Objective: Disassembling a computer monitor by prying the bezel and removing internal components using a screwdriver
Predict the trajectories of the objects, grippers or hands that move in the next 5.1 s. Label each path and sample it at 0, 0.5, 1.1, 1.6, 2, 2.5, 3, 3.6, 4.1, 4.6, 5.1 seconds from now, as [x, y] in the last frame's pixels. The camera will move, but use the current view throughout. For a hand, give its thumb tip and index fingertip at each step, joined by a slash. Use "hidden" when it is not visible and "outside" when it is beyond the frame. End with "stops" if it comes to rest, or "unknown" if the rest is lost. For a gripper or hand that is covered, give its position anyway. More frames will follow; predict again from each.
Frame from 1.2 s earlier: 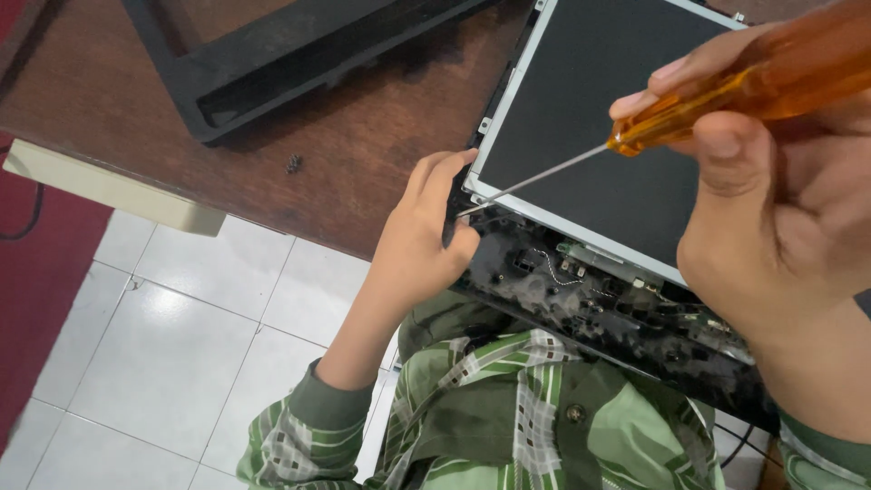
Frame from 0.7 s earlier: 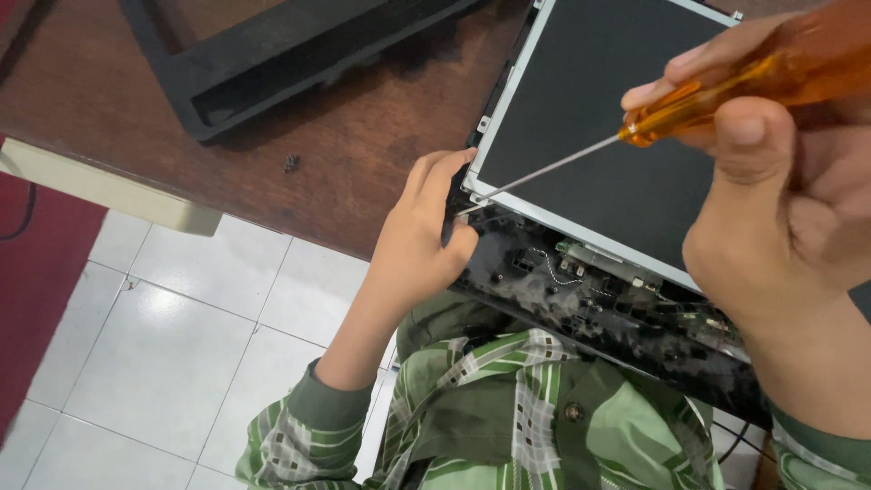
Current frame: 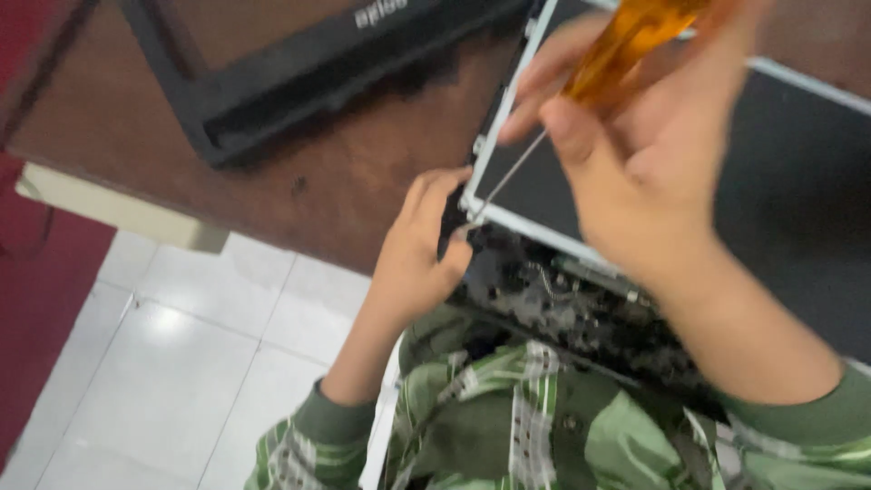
orange-handled screwdriver: [578, 93] [455, 146] [548, 78] [584, 85] [549, 80] [553, 104] [564, 124] [565, 129] [564, 143] [558, 100] [588, 69]
right hand: [544, 106]/[635, 22] [460, 206]/[446, 216] [481, 198]/[469, 152] [484, 190]/[479, 164] [478, 201]/[481, 183] [502, 198]/[488, 185] [516, 187]/[501, 188] [513, 193]/[512, 198] [494, 202]/[504, 216] [495, 197]/[486, 192] [482, 191]/[481, 192]

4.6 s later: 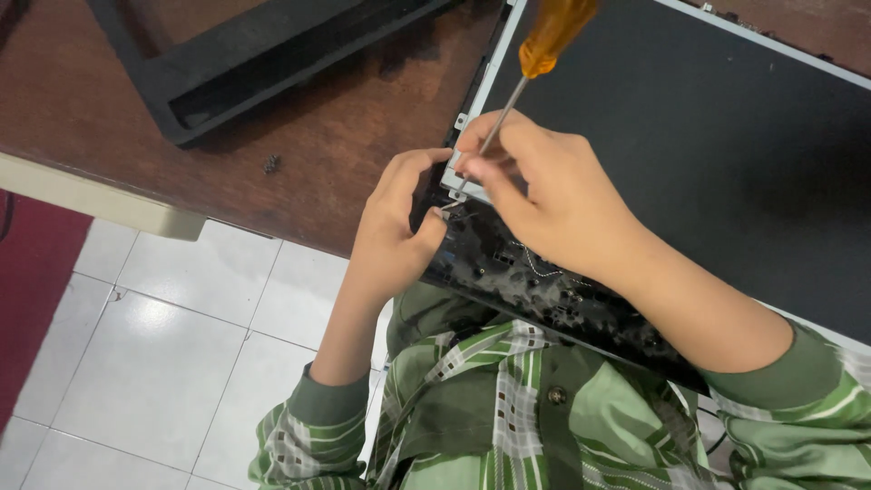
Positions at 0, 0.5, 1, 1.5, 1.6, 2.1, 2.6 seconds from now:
orange-handled screwdriver: [536, 61] [568, 29] [582, 25] [590, 18] stops
small dark screw: [459, 196] [469, 183] [477, 172] [473, 172] [474, 172] [471, 181] [456, 198]
left hand: [433, 214]/[451, 157] [435, 213]/[450, 154] [432, 207]/[449, 154] [469, 189]/[452, 173] [474, 186]/[457, 169] [467, 186]/[467, 184] [447, 193]/[457, 192]
right hand: [473, 167]/[464, 161] [461, 162]/[461, 163] [498, 114]/[493, 126] [497, 117]/[492, 123] [496, 118]/[491, 124] [493, 120]/[487, 127] [490, 123]/[484, 130]

